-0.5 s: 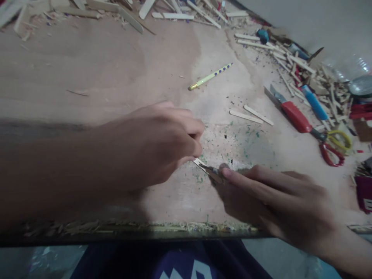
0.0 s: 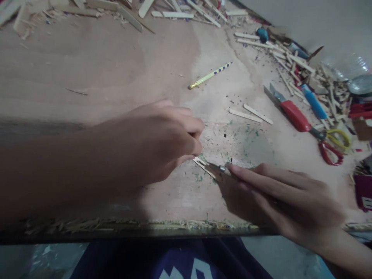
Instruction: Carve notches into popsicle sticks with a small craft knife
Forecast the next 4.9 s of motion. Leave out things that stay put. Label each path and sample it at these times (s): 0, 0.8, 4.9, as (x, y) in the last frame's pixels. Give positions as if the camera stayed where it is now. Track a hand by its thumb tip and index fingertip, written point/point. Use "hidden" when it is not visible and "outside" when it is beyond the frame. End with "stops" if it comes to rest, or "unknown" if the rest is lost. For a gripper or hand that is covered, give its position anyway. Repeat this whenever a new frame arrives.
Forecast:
small craft knife: (224, 169) (217, 169) (214, 168)
left hand: (184, 142)/(190, 161) (174, 141)/(184, 161) unknown
right hand: (250, 182)/(227, 172) (244, 178)/(221, 171) (225, 173)/(219, 169)

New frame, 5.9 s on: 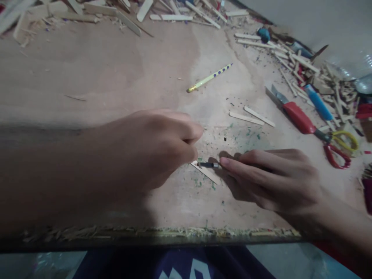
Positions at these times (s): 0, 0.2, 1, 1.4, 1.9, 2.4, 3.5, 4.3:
small craft knife: (215, 165) (210, 157) (207, 152) (209, 152) (207, 150) (210, 150) (207, 153) (208, 147)
notched popsicle stick: (202, 170) (203, 158) (202, 151) stops
left hand: (175, 146)/(177, 165) (181, 140)/(181, 159) (192, 129)/(179, 154) (189, 128)/(182, 153) (194, 123)/(183, 153) (195, 126)/(184, 151) (191, 130)/(181, 150) (192, 121)/(185, 151)
right hand: (227, 169)/(219, 163) (222, 160)/(214, 153) (223, 154)/(213, 146) (223, 154)/(215, 147) (237, 160)/(211, 147) (223, 153)/(215, 147) (223, 159)/(212, 148) (234, 157)/(215, 145)

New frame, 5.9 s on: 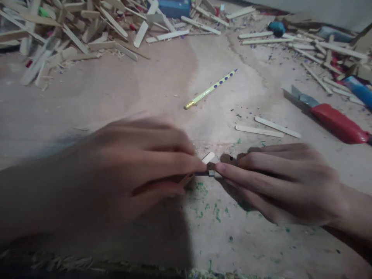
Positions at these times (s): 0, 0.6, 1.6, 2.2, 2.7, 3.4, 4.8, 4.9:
small craft knife: (211, 174) (210, 177) (208, 177) (211, 177) (210, 179) (216, 173) stops
right hand: (228, 175)/(216, 168) (229, 181)/(214, 172) (228, 178)/(213, 172) (228, 178)/(215, 171) (228, 187)/(214, 175) (229, 173)/(218, 166) (252, 176)/(222, 173) (249, 177)/(221, 171)

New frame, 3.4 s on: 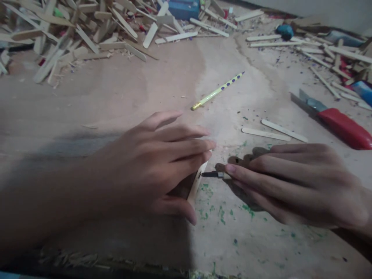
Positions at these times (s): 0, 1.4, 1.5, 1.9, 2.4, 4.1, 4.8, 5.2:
notched popsicle stick: (199, 176) (205, 172) stops
left hand: (211, 215)/(210, 156) (188, 159)/(188, 177) (185, 160)/(187, 178) (190, 162)/(173, 182) (180, 165)/(167, 187) (177, 159)/(165, 187) (179, 159)/(165, 185) (190, 160)/(174, 183)
right hand: (233, 175)/(223, 168) (257, 179)/(227, 176) (255, 181)/(226, 173) (275, 200)/(228, 177) (256, 195)/(224, 179) (239, 171)/(222, 177) (243, 175)/(222, 176) (236, 175)/(236, 199)

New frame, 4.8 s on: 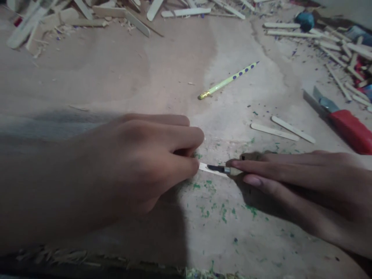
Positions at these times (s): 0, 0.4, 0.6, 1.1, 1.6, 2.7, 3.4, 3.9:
small craft knife: (227, 170) (227, 171) (226, 170) (225, 169) (227, 171) (225, 171) (221, 169) (236, 148)
left hand: (183, 153)/(166, 179) (198, 155)/(176, 178) (192, 150)/(174, 177) (193, 149)/(174, 175) (188, 148)/(176, 174) (194, 155)/(192, 176) (196, 156)/(187, 179) (194, 165)/(195, 173)
right hand: (251, 174)/(228, 174) (244, 173)/(241, 198) (246, 181)/(223, 172) (242, 180)/(222, 173) (242, 174)/(222, 174) (245, 176)/(225, 171) (241, 177)/(222, 169) (249, 151)/(235, 148)

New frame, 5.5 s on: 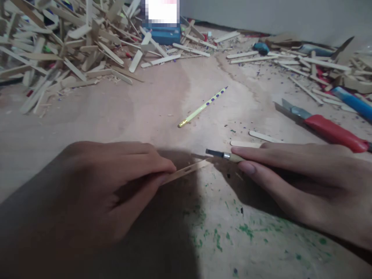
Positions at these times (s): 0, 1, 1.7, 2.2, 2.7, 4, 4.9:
small craft knife: (227, 157) (217, 169) (213, 174) (215, 175) (213, 172) (213, 172) (212, 179)
notched popsicle stick: (185, 170) (184, 162) (190, 172) (191, 172) (189, 172) (190, 178) (195, 182)
left hand: (166, 168)/(176, 179) (168, 160)/(171, 170) (175, 167)/(177, 177) (175, 167)/(178, 174) (177, 167)/(177, 175) (185, 192)/(178, 203) (167, 175)/(181, 180)
right hand: (237, 158)/(219, 156) (231, 171)/(218, 167) (224, 178)/(214, 174) (227, 181)/(215, 175) (221, 179)/(212, 171) (222, 178)/(216, 171) (221, 185)/(214, 177)

